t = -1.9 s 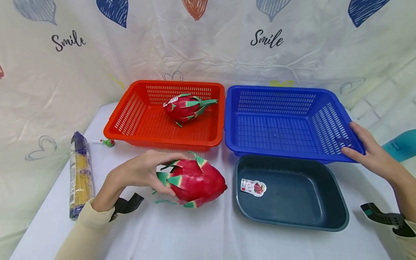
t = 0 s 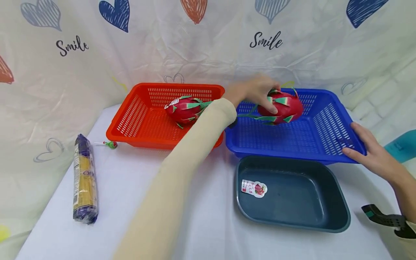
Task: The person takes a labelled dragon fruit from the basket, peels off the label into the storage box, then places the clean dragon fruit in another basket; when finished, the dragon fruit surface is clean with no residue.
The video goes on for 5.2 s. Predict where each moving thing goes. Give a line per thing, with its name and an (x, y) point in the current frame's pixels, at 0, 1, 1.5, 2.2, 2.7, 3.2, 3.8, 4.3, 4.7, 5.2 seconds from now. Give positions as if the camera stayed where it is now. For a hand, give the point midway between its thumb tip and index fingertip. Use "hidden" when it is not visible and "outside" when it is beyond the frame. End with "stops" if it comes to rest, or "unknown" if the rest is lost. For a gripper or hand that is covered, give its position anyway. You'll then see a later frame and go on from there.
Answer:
red dragon fruit: (281, 107) (277, 118) (277, 118) (277, 118) (272, 118) stops
left hand: (286, 102) (282, 112) (281, 114) (284, 109) (275, 92) (209, 101) (168, 118) (142, 123) (129, 124) (128, 124)

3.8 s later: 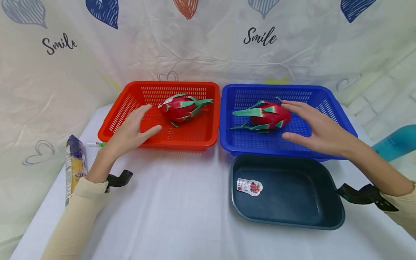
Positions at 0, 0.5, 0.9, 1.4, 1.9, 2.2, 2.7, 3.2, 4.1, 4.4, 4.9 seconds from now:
left hand: (162, 117) (135, 122) (122, 124) stops
right hand: (289, 122) (248, 111) (209, 96) (185, 79) (177, 79) (176, 85) (180, 94) (179, 100) stops

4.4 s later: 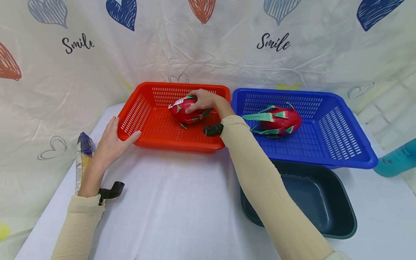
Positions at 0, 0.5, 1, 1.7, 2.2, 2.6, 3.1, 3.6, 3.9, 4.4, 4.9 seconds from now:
red dragon fruit: (189, 110) (187, 108) (172, 94) (175, 114) (203, 165) (196, 186) (189, 186) (179, 181) (177, 180) (177, 183) (182, 183)
white printed fruit label: (177, 103) (175, 100) (158, 85) (159, 102) (189, 153) (182, 178) (176, 176) (167, 172) (165, 171) (165, 175) (173, 173)
right hand: (191, 104) (189, 102) (174, 89) (182, 110) (214, 161) (207, 184) (197, 182) (186, 178) (184, 177) (185, 180) (192, 181)

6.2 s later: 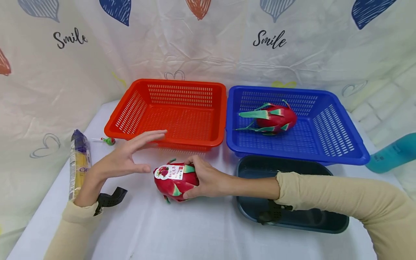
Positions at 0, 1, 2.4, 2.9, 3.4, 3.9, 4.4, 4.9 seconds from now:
left hand: (163, 153) (176, 177) (177, 176) (177, 176) stops
right hand: (189, 180) (187, 182) (177, 173) (176, 174) (176, 175) (178, 171) (181, 168) (176, 172)

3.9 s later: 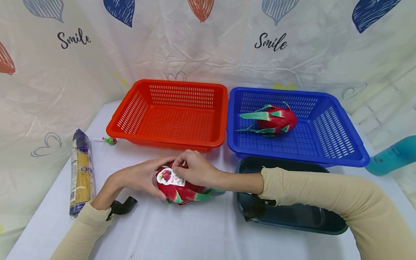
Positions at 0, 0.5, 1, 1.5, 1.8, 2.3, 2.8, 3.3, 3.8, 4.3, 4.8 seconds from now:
white printed fruit label: (171, 177) (171, 176) (171, 177) (171, 178) (171, 178) (172, 179) (171, 179) (172, 181) (171, 174) (186, 177) (255, 190)
right hand: (179, 171) (182, 168) (178, 172) (178, 172) (178, 172) (178, 173) (178, 173) (179, 173) (177, 169) (194, 168) (261, 181)

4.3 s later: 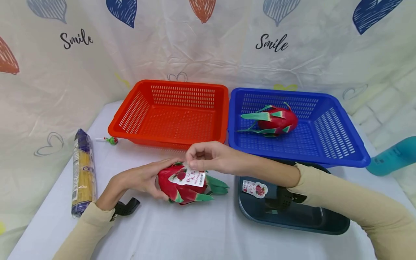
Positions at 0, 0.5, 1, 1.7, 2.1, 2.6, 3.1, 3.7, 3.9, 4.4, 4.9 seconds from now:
white printed fruit label: (188, 177) (256, 190) (282, 193) (287, 197) stops
right hand: (195, 167) (262, 181) (290, 184) (292, 192) (292, 194) (292, 192) (293, 190) (300, 178) (319, 161) (362, 136) (356, 140)

